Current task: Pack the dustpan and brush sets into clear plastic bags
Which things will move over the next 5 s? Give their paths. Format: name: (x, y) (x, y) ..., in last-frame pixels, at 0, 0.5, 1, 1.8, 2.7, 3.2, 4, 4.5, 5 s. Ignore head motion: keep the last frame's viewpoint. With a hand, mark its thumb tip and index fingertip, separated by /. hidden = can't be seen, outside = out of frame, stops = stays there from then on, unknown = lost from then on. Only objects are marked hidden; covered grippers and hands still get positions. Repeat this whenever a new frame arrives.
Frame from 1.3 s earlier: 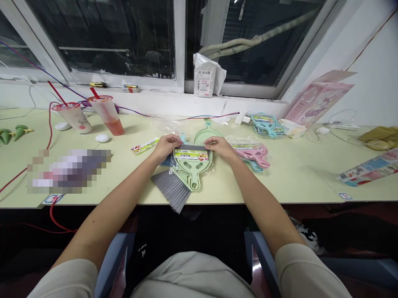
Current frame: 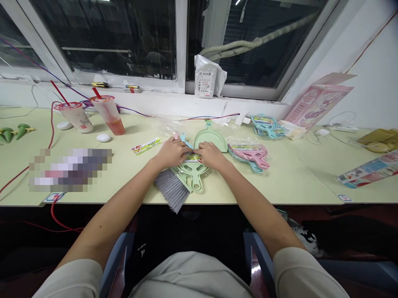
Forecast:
bagged green dustpan and brush set: (193, 167) (193, 167) (194, 168) (195, 168) (195, 168) (198, 160) (208, 153) (250, 142) (248, 143)
left hand: (184, 154)/(192, 153) (182, 153)/(186, 155) (184, 153)/(192, 153) (177, 149)/(177, 152) (181, 152)/(176, 153) (183, 148)/(180, 146) (191, 138)/(190, 140) (184, 144)/(182, 141) (180, 145)/(179, 143)
right hand: (201, 154)/(193, 152) (206, 153)/(197, 153) (199, 154)/(192, 153) (213, 148)/(209, 153) (205, 155)/(212, 155) (212, 142)/(215, 135) (217, 148)/(220, 147) (261, 140)/(261, 138) unknown

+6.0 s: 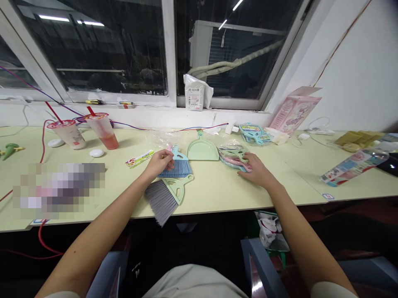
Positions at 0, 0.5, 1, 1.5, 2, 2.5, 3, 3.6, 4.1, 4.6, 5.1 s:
green brush with gray bristles: (170, 193) (170, 193) (170, 193) (169, 195) (173, 196) (174, 198) (185, 172) (191, 157) (189, 158) (188, 161) (189, 163)
green dustpan: (203, 149) (203, 149) (203, 149) (198, 149) (199, 150) (203, 142) (197, 155) (189, 155) (188, 158) (187, 161) (188, 163)
left hand: (174, 157)/(173, 156) (172, 157)/(171, 155) (168, 159)/(170, 158) (183, 187)/(181, 184) (190, 189)/(187, 181) (190, 186)/(188, 185) (189, 152)/(187, 150) (192, 140)/(192, 138) (188, 139)/(184, 133) (192, 149)/(183, 154) (194, 149)/(187, 153)
right hand: (239, 171)/(240, 158) (241, 167)/(247, 159) (213, 151)/(211, 148) (207, 146)/(206, 141) (212, 149)/(207, 141) (220, 138)/(216, 134) (200, 144)/(201, 141) (193, 147)/(194, 140) (191, 150)/(192, 146) (192, 151)/(194, 149) (191, 151)/(195, 153)

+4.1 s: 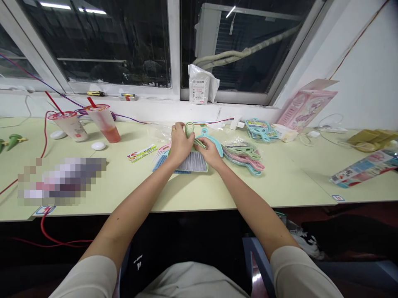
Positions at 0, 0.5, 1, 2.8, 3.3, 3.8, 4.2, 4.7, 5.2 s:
green brush with gray bristles: (192, 153) (191, 157) (192, 158) (202, 146) (202, 146) (202, 148) (199, 160) (199, 158) (201, 154)
green dustpan: (192, 153) (191, 157) (192, 158) (203, 149) (203, 149) (203, 151) (201, 162) (200, 160) (202, 156)
yellow and white label card: (142, 152) (142, 152) (142, 152) (142, 152) (141, 149) (139, 145) (188, 158) (194, 166) (197, 161)
left hand: (191, 133)/(187, 127) (196, 144)/(186, 149) (197, 145)/(190, 148) unknown
right hand: (194, 145)/(195, 141) (195, 146)/(198, 145) (194, 146)/(199, 149) (209, 139)/(211, 138) (208, 140)/(210, 139) (208, 141)/(208, 139) (199, 146)/(200, 146) (197, 148)/(197, 148) (202, 144)/(198, 143)

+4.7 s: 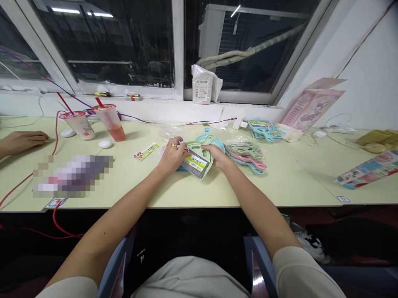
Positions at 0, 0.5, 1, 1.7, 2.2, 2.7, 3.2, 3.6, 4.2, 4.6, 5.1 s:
green brush with gray bristles: (201, 156) (203, 153) (203, 153) (206, 145) (203, 145) (202, 145) (215, 137) (205, 142) (203, 146) (203, 146) (201, 141)
green dustpan: (203, 159) (204, 155) (205, 155) (207, 146) (204, 147) (204, 147) (216, 139) (206, 143) (204, 148) (204, 147) (202, 143)
yellow and white label card: (195, 162) (199, 157) (199, 156) (202, 146) (198, 145) (199, 144) (211, 137) (200, 142) (198, 145) (198, 146) (195, 141)
clear plastic bag: hidden hidden hidden hidden (169, 131) (170, 129) (181, 139) (190, 157) (195, 160) (195, 159) (204, 163)
left hand: (188, 152)/(188, 149) (198, 168)/(202, 159) (198, 169)/(202, 160) (160, 132)/(163, 132) (161, 125)/(162, 125) (162, 116)/(160, 118) (167, 144)/(174, 141) (179, 153)/(184, 151) (185, 155)/(181, 150) (180, 151)/(181, 151) (185, 144)/(186, 148)
right hand: (199, 147)/(199, 147) (204, 143)/(201, 142) (204, 144)/(201, 143) (215, 139)/(211, 138) (211, 140)/(208, 138) (212, 139)/(208, 137) (226, 133)/(224, 130) (214, 140)/(210, 137) (212, 141)/(207, 140) (213, 140)/(207, 139) (212, 136)/(207, 134)

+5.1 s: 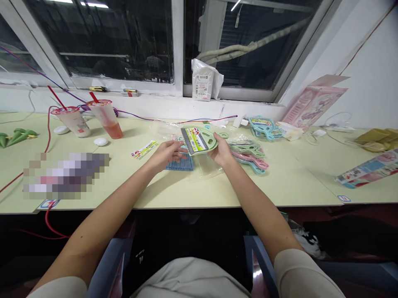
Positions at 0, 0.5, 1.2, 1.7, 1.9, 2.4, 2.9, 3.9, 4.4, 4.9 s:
green brush with gray bristles: (201, 139) (187, 148) (164, 168) (176, 157) (182, 155) (191, 155) (190, 151) (188, 147) stops
green dustpan: (202, 141) (188, 150) (165, 170) (178, 159) (184, 157) (191, 157) (191, 153) (189, 149) (190, 148) (191, 146)
yellow and white label card: (196, 139) (180, 148) (154, 168) (170, 157) (177, 154) (186, 154) (181, 150) (179, 147) (182, 148) (183, 144)
clear plastic bag: (204, 161) (202, 165) (200, 167) (191, 162) (191, 162) (195, 160) (204, 152) (199, 147) (198, 147) (195, 145)
left hand: (185, 142)/(185, 146) (184, 147)/(183, 142) (160, 170)/(155, 160) (176, 159)/(171, 151) (183, 157)/(177, 150) (192, 156)/(186, 147) (187, 153)/(183, 144) (184, 150)/(182, 142) (187, 146)/(181, 142) (174, 143)/(173, 142)
right hand: (212, 134)/(207, 132) (196, 138)/(193, 139) (197, 157)/(202, 160) (196, 154)/(198, 157) (193, 152)/(195, 157) (191, 150)/(194, 155) unknown

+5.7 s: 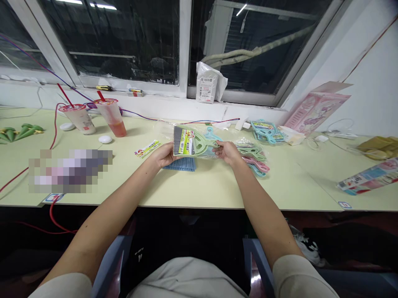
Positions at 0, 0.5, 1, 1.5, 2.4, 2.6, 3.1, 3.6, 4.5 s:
green brush with gray bristles: (193, 143) (192, 146) (195, 145) (197, 144) (207, 166) (210, 168) (212, 169) (204, 167) (203, 171)
green dustpan: (194, 144) (194, 147) (196, 146) (198, 145) (207, 168) (209, 170) (212, 172) (204, 169) (204, 173)
yellow and white label card: (186, 142) (186, 145) (187, 145) (188, 144) (200, 162) (205, 165) (210, 164) (202, 162) (201, 167)
clear plastic bag: (197, 144) (197, 146) (197, 146) (198, 146) (207, 168) (211, 171) (212, 173) (204, 170) (204, 174)
left hand: (180, 145)/(186, 140) (185, 146)/(186, 143) (182, 141)/(180, 143) (176, 141)/(175, 141) (193, 169)/(191, 153) (196, 168)/(197, 149) (197, 157)/(200, 159) (190, 149)/(193, 151) (193, 156)/(192, 158)
right hand: (216, 142)/(217, 145) (216, 141)/(216, 145) (219, 141)/(219, 144) (220, 142)/(220, 143) (229, 177)/(231, 178) (232, 186)/(234, 193) (227, 154)/(225, 155) (218, 151)/(216, 146) (215, 155)/(214, 156)

